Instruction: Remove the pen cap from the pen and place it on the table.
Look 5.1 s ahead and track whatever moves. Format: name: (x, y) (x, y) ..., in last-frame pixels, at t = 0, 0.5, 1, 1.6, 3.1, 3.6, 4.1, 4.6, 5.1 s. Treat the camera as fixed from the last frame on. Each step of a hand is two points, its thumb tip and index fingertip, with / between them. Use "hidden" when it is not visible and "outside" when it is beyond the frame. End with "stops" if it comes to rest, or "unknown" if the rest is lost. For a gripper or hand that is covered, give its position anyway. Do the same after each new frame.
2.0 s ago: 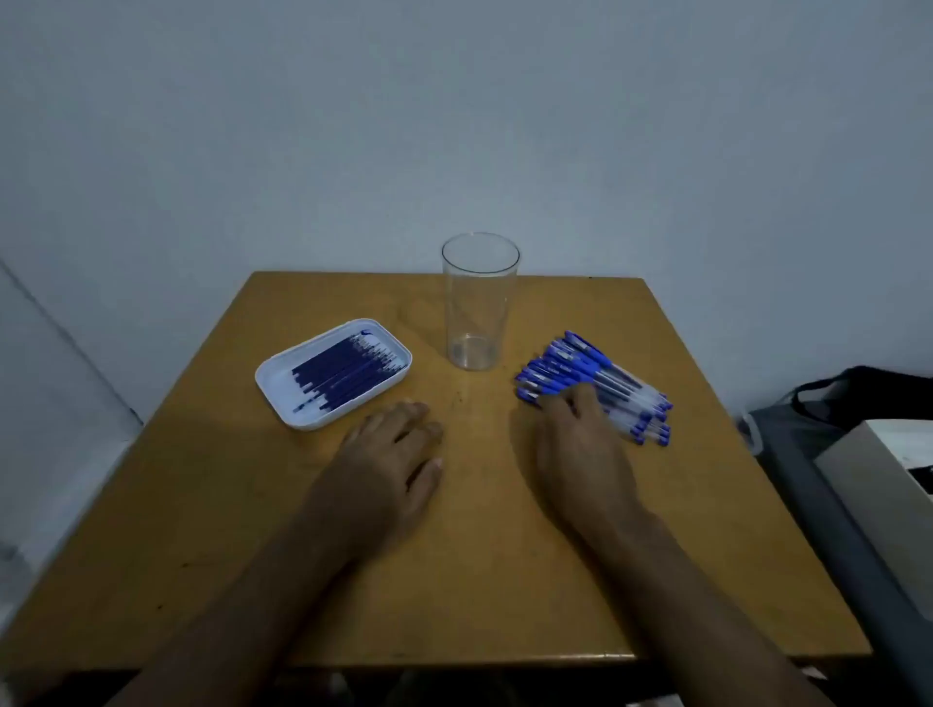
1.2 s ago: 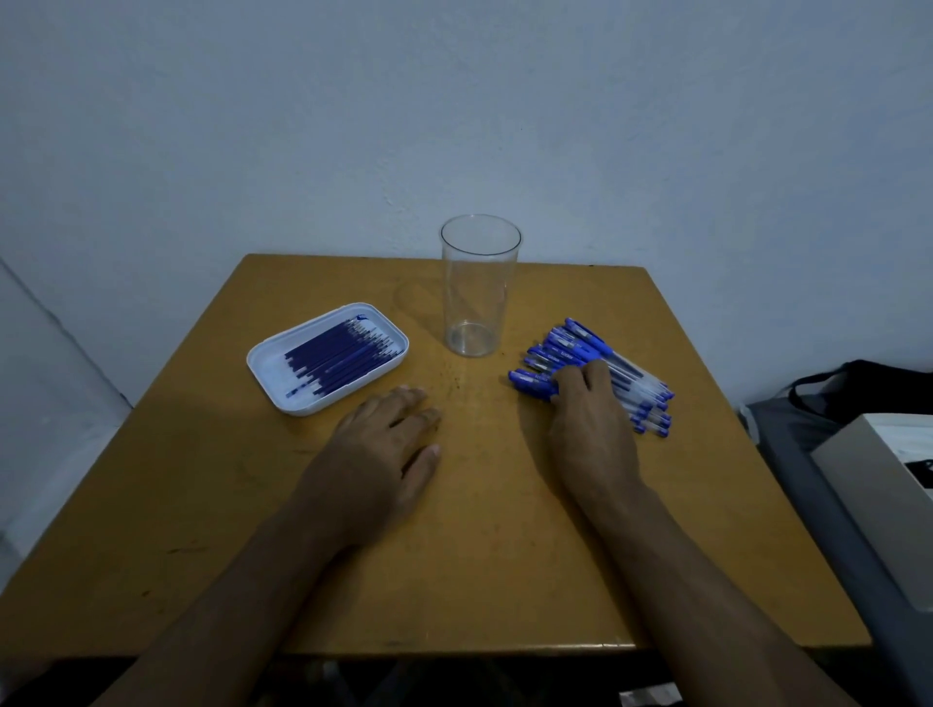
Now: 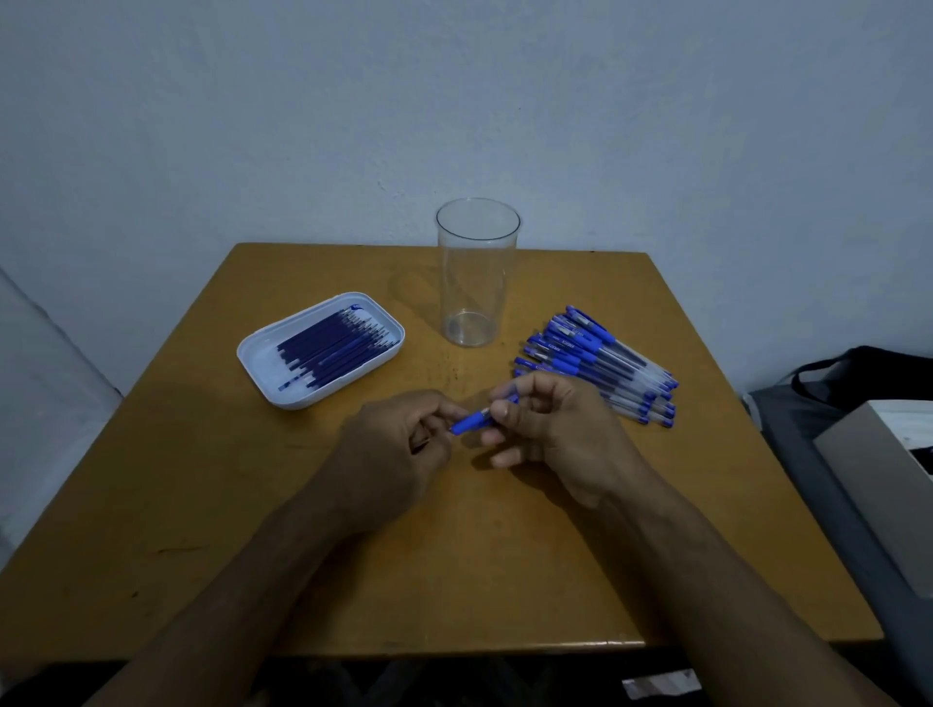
clear pen with blue grip: (458, 429) (461, 438) (457, 434) (428, 425) (441, 435) (439, 435) (437, 429) (409, 404) (422, 412)
clear pen cap with blue clip: (504, 404) (499, 418) (507, 410) (485, 429) hidden hidden (477, 422) stops
silver pen tip cone: hidden hidden hidden (469, 402) (484, 415) (478, 417) (487, 401) (473, 439) hidden
blue ink cartridge: hidden hidden hidden hidden hidden hidden hidden (439, 368) (457, 380)
left hand: (454, 435)/(470, 418) (464, 433)/(471, 446) (462, 429)/(468, 454) (437, 430)/(445, 402) (452, 438)/(460, 407) (452, 438)/(458, 407) (447, 433)/(452, 405) (418, 403)/(417, 376) (430, 415)/(431, 386)
right hand: (497, 408)/(493, 402) (494, 420)/(490, 413) (506, 407)/(501, 404) (490, 427)/(485, 417) (473, 413)/(477, 397) (480, 408)/(479, 421) (496, 395)/(491, 401) (473, 434)/(473, 426) (465, 428)/(476, 417)

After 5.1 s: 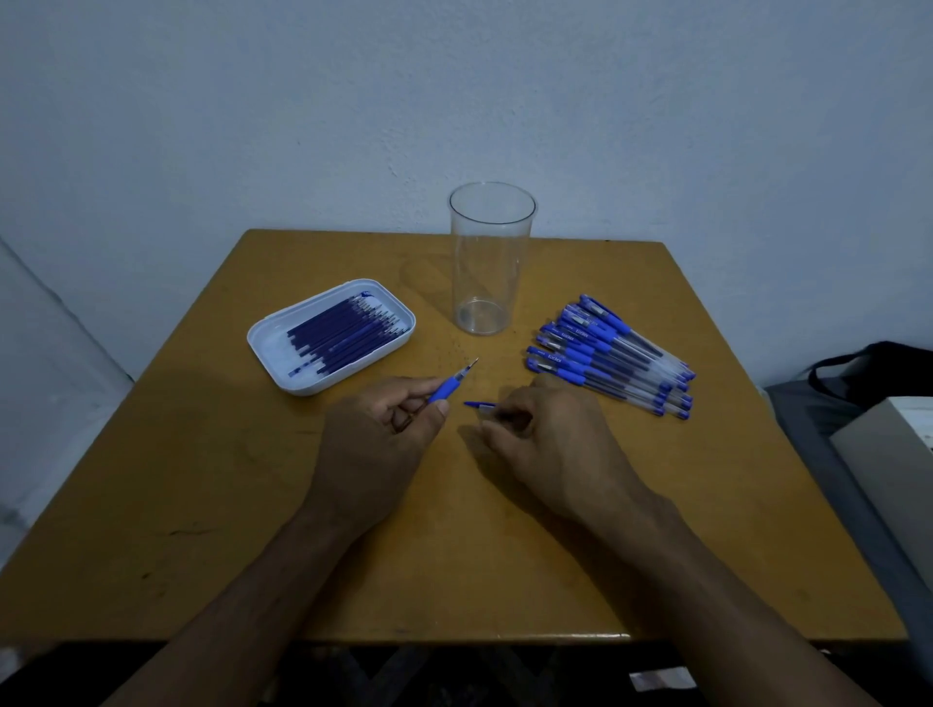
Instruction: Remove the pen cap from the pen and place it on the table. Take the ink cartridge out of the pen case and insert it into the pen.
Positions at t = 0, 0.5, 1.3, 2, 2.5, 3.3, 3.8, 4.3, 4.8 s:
clear pen with blue grip: (433, 399) (457, 406) (440, 402) (441, 406) (408, 375) (201, 313) (235, 313) (358, 337) (452, 401)
blue ink cartridge: (469, 367) (505, 377) (566, 470) (556, 424) hidden hidden hidden (571, 473) (571, 473)
blue ink cartridge: hidden hidden hidden hidden hidden hidden (324, 350) (437, 375) (564, 342)
left hand: (441, 403)/(443, 374) (466, 413)/(470, 386) (448, 408)/(448, 391) (446, 410)/(446, 392) (407, 374)/(414, 374) (203, 309)/(209, 322) (233, 311)/(242, 325) (361, 341)/(366, 342) (456, 405)/(463, 402)
right hand: (477, 417)/(488, 406) (524, 358)/(499, 370) (549, 422)/(546, 437) (549, 413)/(548, 412) (503, 397)/(509, 399) (340, 343)/(322, 345) (330, 336)/(316, 336) (437, 358)/(421, 353) (536, 360)/(525, 365)

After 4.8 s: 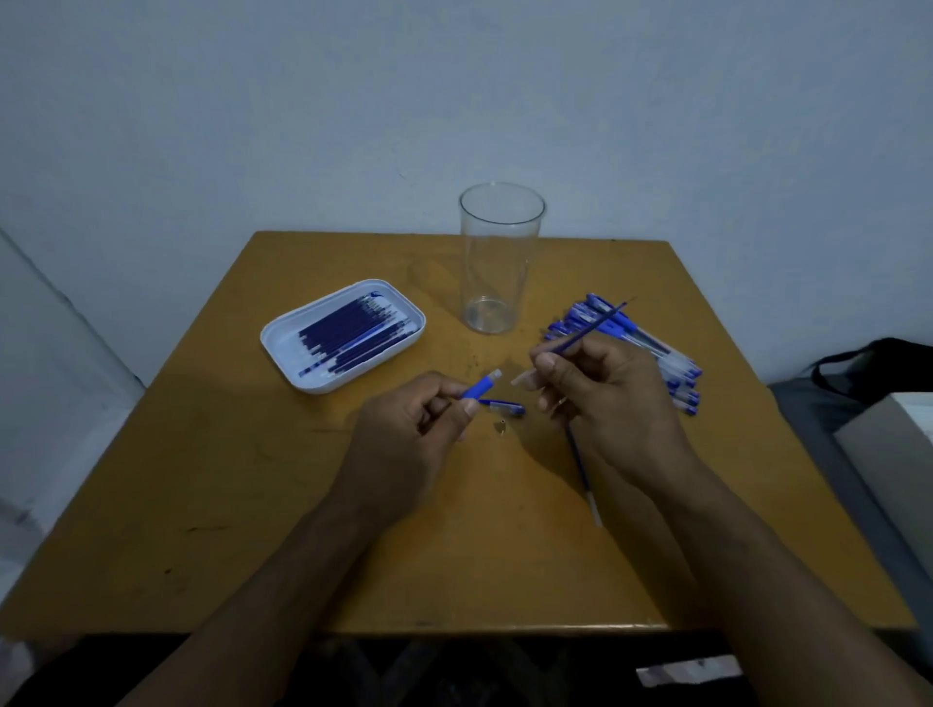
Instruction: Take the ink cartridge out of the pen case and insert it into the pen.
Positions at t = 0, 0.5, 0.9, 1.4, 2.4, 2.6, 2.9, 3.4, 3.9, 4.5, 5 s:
clear pen with blue grip: (465, 398) (477, 408) (477, 409) (481, 414) (444, 379) (458, 386) (473, 405) (479, 415) stops
silver pen tip cone: (501, 429) (501, 429) (501, 429) (501, 429) (497, 424) (503, 406) (538, 366) (526, 393) (524, 401) stops
blue ink cartridge: (574, 340) (588, 342) (588, 341) (568, 358) (461, 347) (482, 356) (513, 380) hidden hidden hidden hidden
left hand: (469, 402)/(475, 399) (483, 413)/(488, 406) (482, 414)/(487, 406) (489, 419)/(492, 407) (445, 378)/(452, 386) (457, 388)/(462, 387) (479, 412)/(484, 395) (488, 421)/(493, 398) stops
right hand: (547, 357)/(536, 362) (555, 356)/(540, 356) (554, 356)/(542, 359) (534, 379)/(520, 379) (500, 421)/(487, 414) (511, 404)/(499, 401) (542, 367)/(535, 361) (532, 390)/(523, 386) (524, 397)/(522, 391) (524, 381)/(516, 394) (526, 393)/(523, 399)

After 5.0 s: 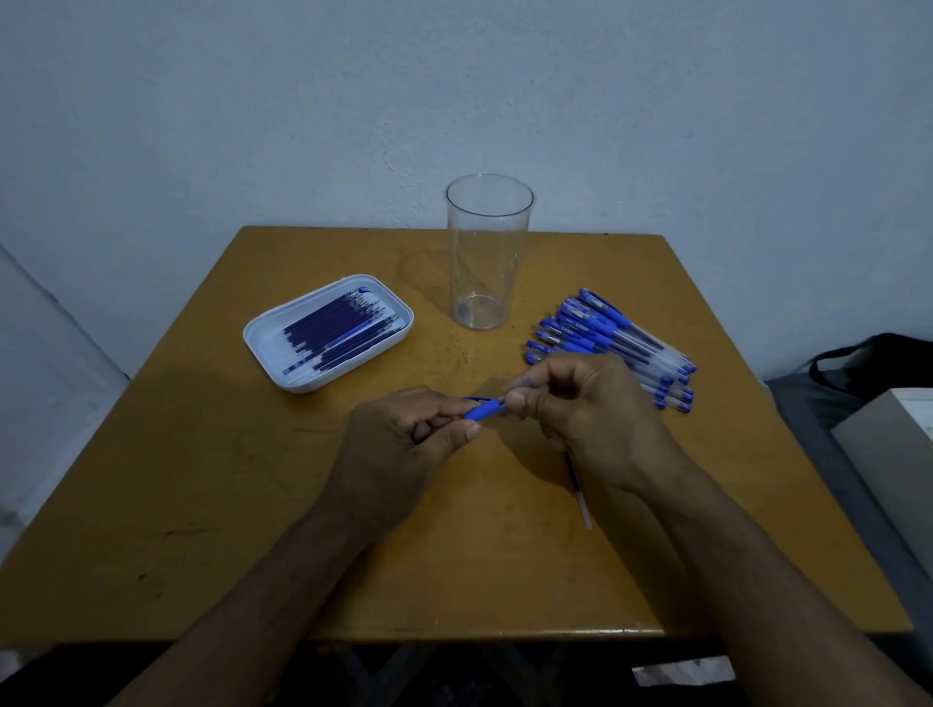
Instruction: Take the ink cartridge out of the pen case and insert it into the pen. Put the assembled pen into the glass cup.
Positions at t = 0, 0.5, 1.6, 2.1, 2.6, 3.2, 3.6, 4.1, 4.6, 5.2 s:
clear pen with blue grip: (466, 417) (427, 377) (466, 404) (472, 405) (509, 376) (512, 154) (479, 243) (486, 256) stops
clear pen cap with blue clip: (487, 399) (489, 402) (519, 368) (523, 374) (555, 330) (542, 94) (491, 184) (496, 201) stops
silver pen tip cone: (509, 398) (456, 335) hidden hidden hidden hidden hidden hidden hidden hidden
clear pen with blue grip: hidden hidden hidden hidden hidden hidden hidden hidden (596, 380) (572, 353)
left hand: (478, 422)/(484, 398) (429, 380)/(433, 363) (473, 408)/(474, 374) (473, 411)/(479, 383) (456, 387)/(455, 345) (481, 382)/(478, 342) (481, 381)/(476, 336) (480, 381)/(475, 338) stops
right hand: (513, 390)/(510, 397) (493, 400)/(492, 386) (524, 370)/(530, 354) (526, 375)/(533, 368) (528, 349)/(554, 319) (528, 126)/(535, 93) (486, 187)/(495, 181) (534, 175)/(530, 183) (548, 357)/(545, 353) (539, 339)/(545, 334)

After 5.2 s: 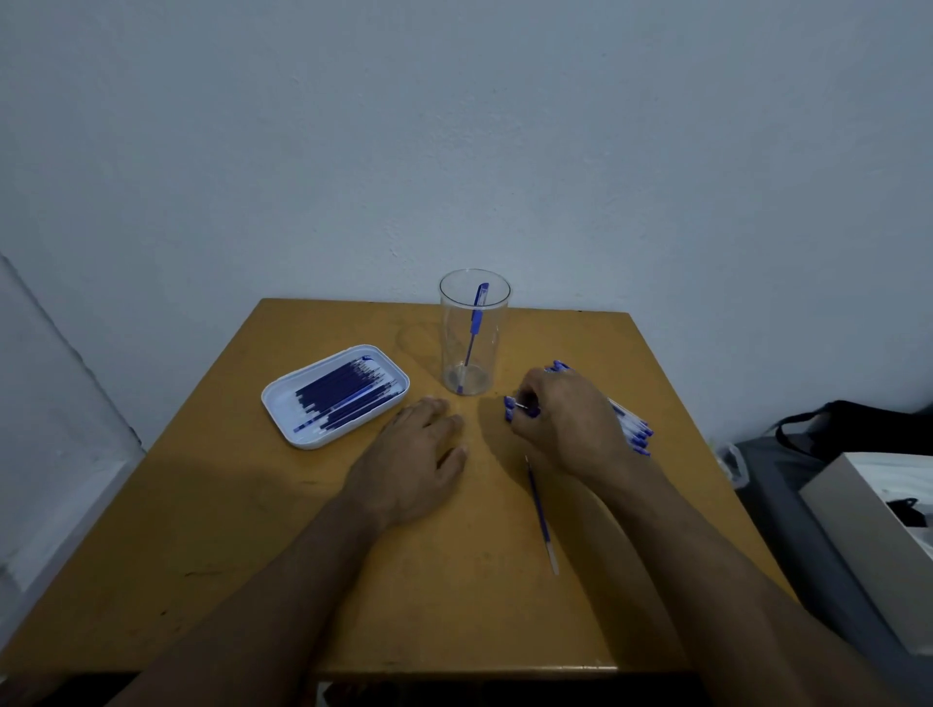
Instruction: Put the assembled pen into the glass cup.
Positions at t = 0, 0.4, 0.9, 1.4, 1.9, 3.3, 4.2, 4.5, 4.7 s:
clear pen with blue grip: (544, 418) (500, 473) (457, 467) (451, 469) (419, 444) (442, 476) stops
clear pen cap with blue clip: (518, 405) (478, 408) (486, 441) (493, 433) (485, 453) (462, 473) stops
silver pen tip cone: hidden hidden hidden (480, 453) (441, 416) (478, 462) (483, 459) stops
left hand: (467, 444)/(462, 409) (450, 435)/(454, 444) (466, 463)/(476, 471) (460, 465)/(475, 471) (418, 441)/(426, 426) (449, 482)/(459, 454) stops
right hand: (516, 405)/(521, 401) (475, 412)/(481, 420) (484, 442)/(483, 441) (498, 430)/(498, 432) (485, 453)/(477, 432) (476, 448)/(481, 470) (477, 467)/(471, 445) (484, 460)/(477, 453) (481, 443)/(484, 461)

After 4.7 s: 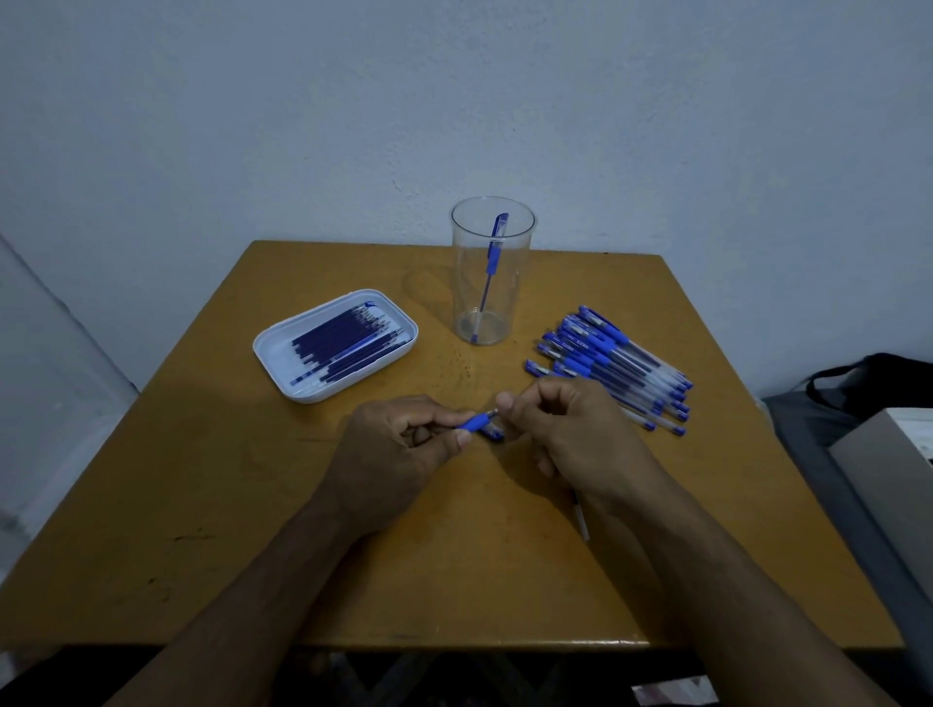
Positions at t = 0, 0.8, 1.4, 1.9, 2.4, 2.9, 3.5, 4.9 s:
clear pen with blue grip: (459, 430) (453, 421) (433, 394) (446, 405) (461, 417) (455, 408) (455, 412) (308, 339)
silver pen tip cone: (503, 410) (518, 384) (478, 455) (481, 455) (481, 455) (481, 455) (481, 455) hidden
blue ink cartridge: hidden (492, 399) (463, 363) (482, 374) (514, 379) (576, 429) (562, 437) hidden
left hand: (463, 438)/(474, 411) (458, 426)/(468, 403) (432, 396)/(437, 381) (448, 411)/(456, 389) (463, 423)/(474, 395) (456, 413)/(463, 389) (460, 415)/(466, 391) (311, 338)/(313, 326)
right hand: (503, 396)/(506, 417) (518, 383)/(513, 387) (474, 447)/(470, 433) (486, 404)/(478, 392) (557, 347)/(547, 353) (565, 404)/(561, 398) (537, 438)/(556, 445) (405, 354)/(399, 355)

